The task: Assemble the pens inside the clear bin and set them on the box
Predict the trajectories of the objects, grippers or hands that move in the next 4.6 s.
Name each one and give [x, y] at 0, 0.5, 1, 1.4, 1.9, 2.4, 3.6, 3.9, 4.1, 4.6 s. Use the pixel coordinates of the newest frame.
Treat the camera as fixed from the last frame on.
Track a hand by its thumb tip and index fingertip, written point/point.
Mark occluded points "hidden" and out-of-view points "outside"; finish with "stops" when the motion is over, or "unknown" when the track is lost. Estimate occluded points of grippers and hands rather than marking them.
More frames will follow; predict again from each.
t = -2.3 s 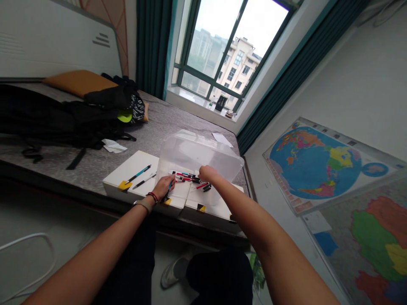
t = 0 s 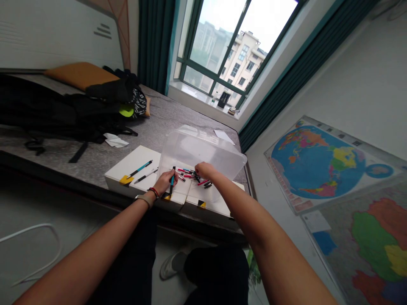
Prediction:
blue pen with black grip: [172, 182] [172, 183] [173, 184] [177, 178] [185, 184] [188, 184] stops
left hand: [175, 169]/[177, 180] [176, 171]/[177, 181] [178, 172]/[178, 182] [184, 179]/[182, 182] [190, 188]/[187, 187] [192, 188]/[188, 189] [193, 188]/[187, 190] [192, 183]/[185, 189] [191, 187]/[188, 186] [191, 188]/[187, 185]
right hand: [199, 173]/[197, 173] [196, 178]/[195, 178] [196, 179]/[195, 177] [193, 174]/[192, 173] [194, 182]/[194, 180] [195, 183]/[193, 181] [194, 179]/[192, 188] stops

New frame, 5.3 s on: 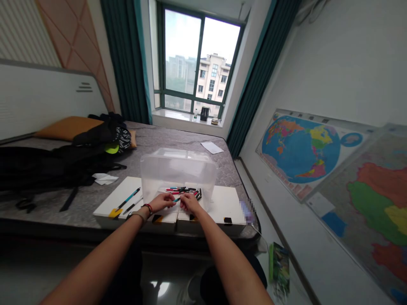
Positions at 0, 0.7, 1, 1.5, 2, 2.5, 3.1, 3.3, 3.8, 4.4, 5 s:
blue pen with black grip: [176, 200] [175, 200] [175, 200] [176, 200] [172, 200] [164, 207] [160, 227] [159, 225] [163, 224] [123, 186] [133, 193]
left hand: [176, 203]/[173, 202] [176, 204]/[173, 202] [175, 204]/[173, 202] [176, 204]/[173, 203] [177, 199]/[178, 199] [165, 195]/[166, 204] [157, 212]/[157, 228] [150, 210]/[160, 224] [159, 213]/[168, 220] [130, 188]/[125, 182] [135, 193]/[132, 193]
right hand: [179, 194]/[180, 202] [178, 195]/[180, 201] [180, 193]/[180, 201] [180, 196]/[181, 199] [184, 192]/[184, 196] [186, 191]/[185, 197] stops

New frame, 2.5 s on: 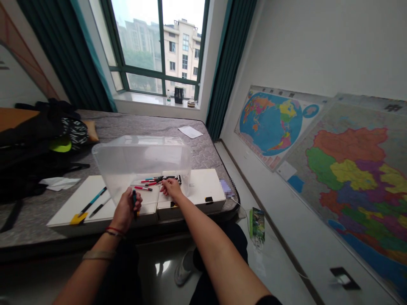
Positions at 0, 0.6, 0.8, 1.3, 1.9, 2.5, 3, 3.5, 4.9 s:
blue pen with black grip: [134, 202] [129, 223] [126, 221] [133, 219] [77, 188] [98, 192] [101, 194] [98, 196] [89, 198]
left hand: [135, 189]/[139, 198] [124, 209]/[128, 225] [113, 208]/[130, 219] [127, 209]/[141, 213] [88, 188]/[81, 182] [102, 192]/[98, 193] [107, 193]/[105, 191] [98, 194]/[97, 194] [149, 193]/[150, 191]
right hand: [162, 180]/[163, 186] [162, 180]/[163, 185] [162, 180]/[162, 185] [162, 180]/[163, 185] [164, 178]/[163, 186] [164, 178]/[163, 185] [165, 179]/[164, 186] [164, 179]/[163, 186] [153, 174]/[157, 175]

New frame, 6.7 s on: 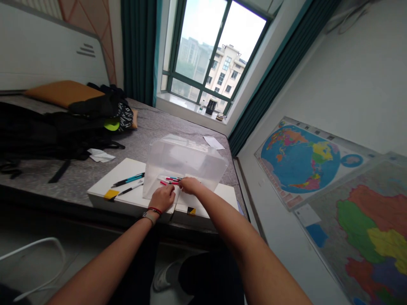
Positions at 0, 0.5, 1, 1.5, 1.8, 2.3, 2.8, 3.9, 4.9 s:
right hand: [183, 187]/[182, 187] [182, 186]/[181, 186] [179, 187]/[176, 187] [184, 176]/[184, 177] [183, 174]/[181, 174] [167, 180]/[166, 179] [169, 180]/[167, 180] [181, 189]/[181, 185] [173, 178]/[173, 176]

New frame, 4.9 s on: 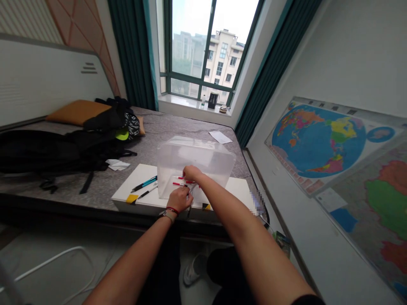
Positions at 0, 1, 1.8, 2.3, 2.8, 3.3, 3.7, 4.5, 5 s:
clear pen barrel with black grip: [191, 191] [189, 185] [189, 183] [189, 184] [189, 183] [188, 183] [190, 185] [187, 184] [190, 182]
right hand: [184, 178]/[184, 176] [197, 171]/[196, 171] [203, 171]/[203, 169] [203, 174]/[203, 168] [199, 181]/[201, 172] [188, 185]/[191, 176] [191, 188]/[190, 178] [189, 187]/[187, 186] [199, 176]/[198, 174]

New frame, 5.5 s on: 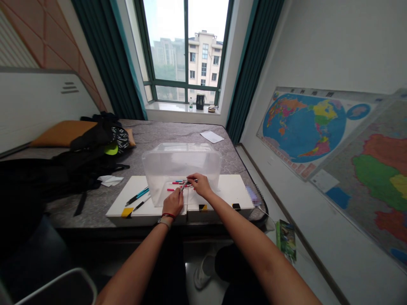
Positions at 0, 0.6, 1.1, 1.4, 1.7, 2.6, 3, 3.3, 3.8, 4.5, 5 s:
right hand: [188, 180]/[187, 178] [187, 184]/[183, 183] [194, 183]/[192, 183] [194, 187]/[191, 186] [191, 186]/[191, 186] [192, 185]/[191, 183] [192, 185]/[193, 185] [192, 185]/[194, 185] [193, 185]/[195, 183] [193, 184]/[195, 186] [190, 185]/[192, 189]

